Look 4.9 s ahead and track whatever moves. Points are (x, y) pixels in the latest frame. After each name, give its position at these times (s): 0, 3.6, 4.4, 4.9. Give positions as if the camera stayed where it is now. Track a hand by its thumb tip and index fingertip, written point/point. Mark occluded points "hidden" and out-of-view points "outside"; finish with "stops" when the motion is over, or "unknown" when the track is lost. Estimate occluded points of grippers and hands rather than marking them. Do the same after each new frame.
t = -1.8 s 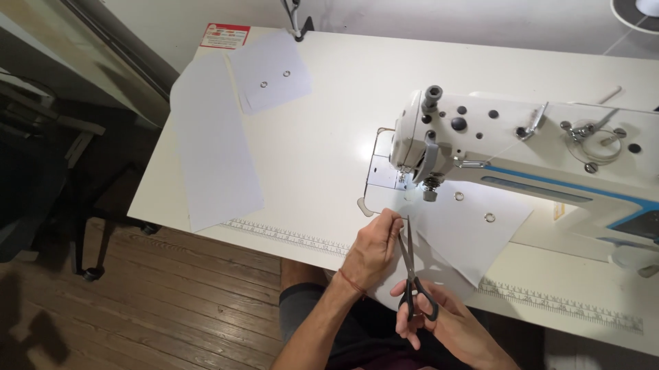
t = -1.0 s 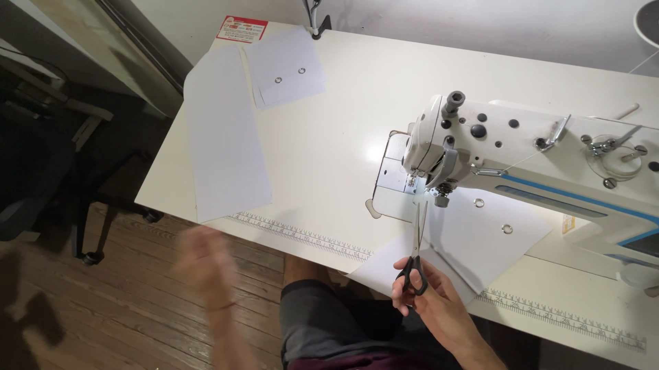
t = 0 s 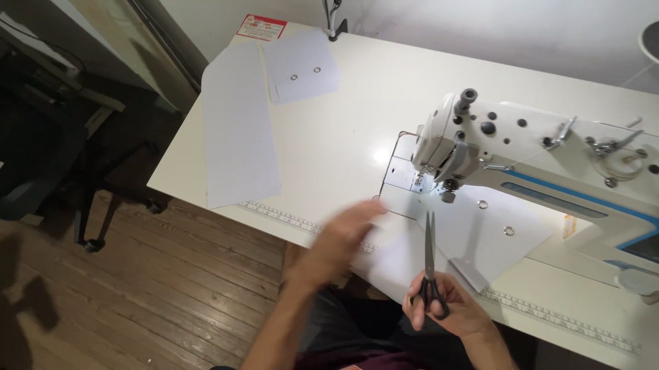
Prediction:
black-handled scissors: (428, 275) (482, 231) stops
seamed white fabric strip with two eyelets: (453, 257) hidden (359, 240) (361, 240)
left hand: (374, 237)/(379, 221) (338, 220)/(330, 210) (387, 237)/(404, 181) (392, 229)/(411, 186)

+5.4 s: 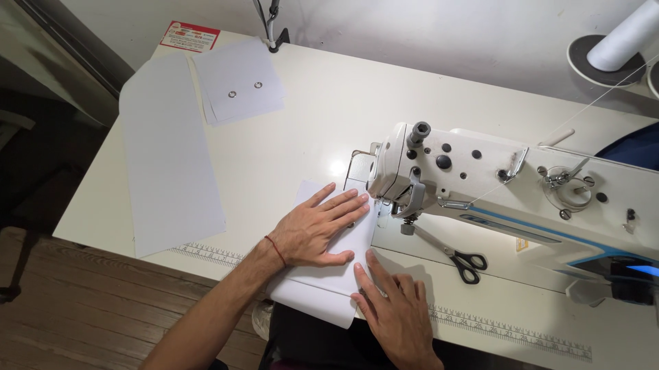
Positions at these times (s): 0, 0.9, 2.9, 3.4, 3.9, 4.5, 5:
seamed white fabric strip with two eyelets: (324, 267) (326, 271) (338, 256) (340, 250) (321, 266) (330, 270) (331, 268)
left hand: (355, 257)/(371, 206) (359, 259)/(371, 206) (367, 244)/(378, 200) (367, 238)/(378, 196) (354, 259)/(369, 205) (363, 269)/(378, 207) (365, 270)/(379, 209)
right hand: (355, 295)/(359, 269) (369, 291)/(368, 266) unknown

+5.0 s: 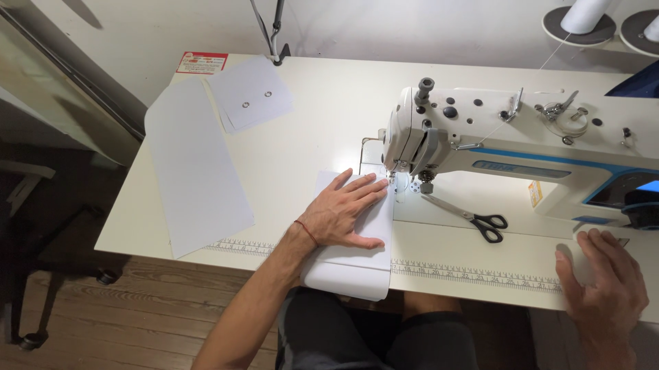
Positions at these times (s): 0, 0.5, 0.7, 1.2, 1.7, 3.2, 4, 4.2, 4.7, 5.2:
seamed white fabric strip with two eyelets: (350, 252) (350, 252) (349, 254) (348, 249) (348, 246) (349, 226) (344, 221) (343, 215) stops
left hand: (382, 248)/(388, 191) (382, 247)/(387, 190) (381, 245)/(386, 189) (374, 260)/(381, 193) (374, 254)/(383, 187) (377, 222)/(383, 162) (377, 205)/(382, 164) (378, 206)/(381, 160) (379, 200)/(383, 158) (380, 196)/(385, 154)
right hand: (564, 251)/(582, 238) (563, 251)/(599, 231) (560, 251)/(597, 238) (384, 306)/(383, 277) (378, 303)/(378, 278) (377, 299)/(378, 271) (374, 251)/(383, 217) (382, 253)/(386, 213) (478, 256)/(436, 226) (475, 229)/(475, 218)

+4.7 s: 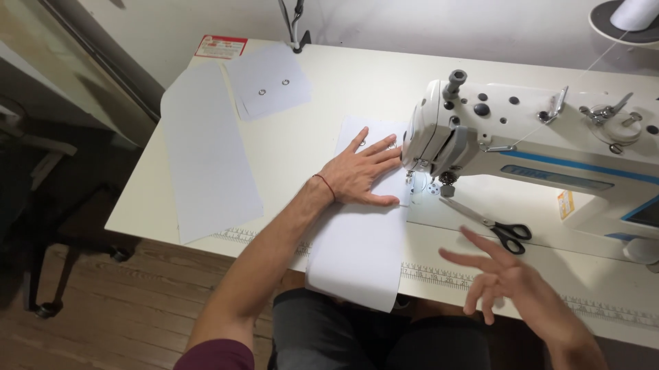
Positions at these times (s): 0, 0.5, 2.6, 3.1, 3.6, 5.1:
black-handled scissors: (490, 224) (491, 227) hidden (468, 263) (397, 271) (330, 262)
seamed white fabric strip with two eyelets: (360, 214) (360, 213) (367, 193) (351, 191) (309, 204) (303, 228)
left hand: (397, 205)/(404, 160) (398, 201)/(406, 156) (372, 155)/(349, 115) (348, 148)/(335, 122) (290, 175)/(267, 151) (350, 157)/(357, 148)
right hand: (508, 278)/(459, 239) (500, 244)/(502, 231) unknown

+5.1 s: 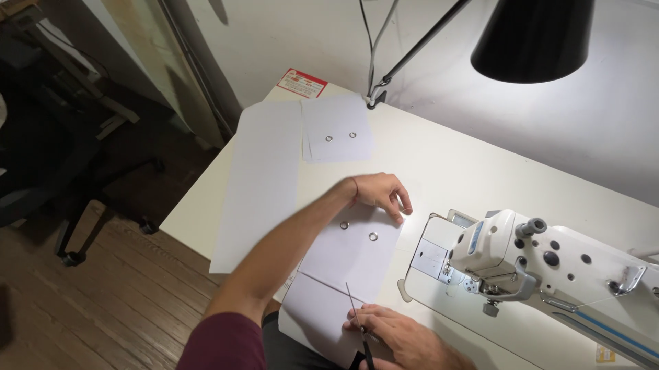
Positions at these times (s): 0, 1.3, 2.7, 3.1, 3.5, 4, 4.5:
black-handled scissors: (362, 334) (370, 229) hidden (524, 338) stops
seamed white fabric strip with two eyelets: (340, 283) (330, 279) (386, 227) (384, 228) (381, 228) (363, 214) (372, 201)
white fabric square with two eyelets: (338, 127) (338, 127) (338, 127) (339, 127) (341, 125) (339, 126) (372, 229)
left hand: (400, 225)/(408, 215) (235, 164)/(235, 152) (355, 228)/(344, 208) (330, 156)/(324, 132) (314, 146)/(331, 132) (317, 149)/(317, 151) (331, 263)/(331, 251)
right hand: (359, 364)/(348, 328) (366, 245)/(362, 234) unknown

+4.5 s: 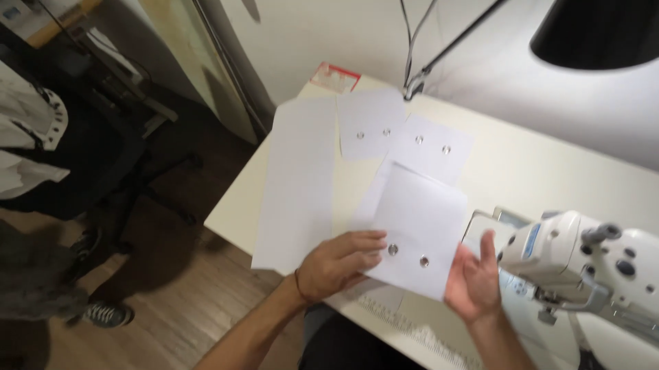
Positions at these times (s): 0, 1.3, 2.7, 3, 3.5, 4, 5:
white fabric square with two eyelets: (415, 228) (424, 273) outside (444, 366) (427, 349) outside (441, 304)
long plain white fabric panel: (299, 183) (299, 183) (374, 255) (381, 253) (381, 245) (383, 262) (419, 217)
left hand: (374, 264)/(374, 251) (168, 273)/(175, 280) (410, 352)/(413, 353) outside (382, 366)/(377, 342) outside (427, 299)/(438, 248)
right hand: (482, 233)/(426, 228) (452, 279)/(441, 258) outside/(496, 356) (466, 364)/(470, 319) (444, 343)/(461, 293) outside/(486, 315) (469, 340)/(477, 313)

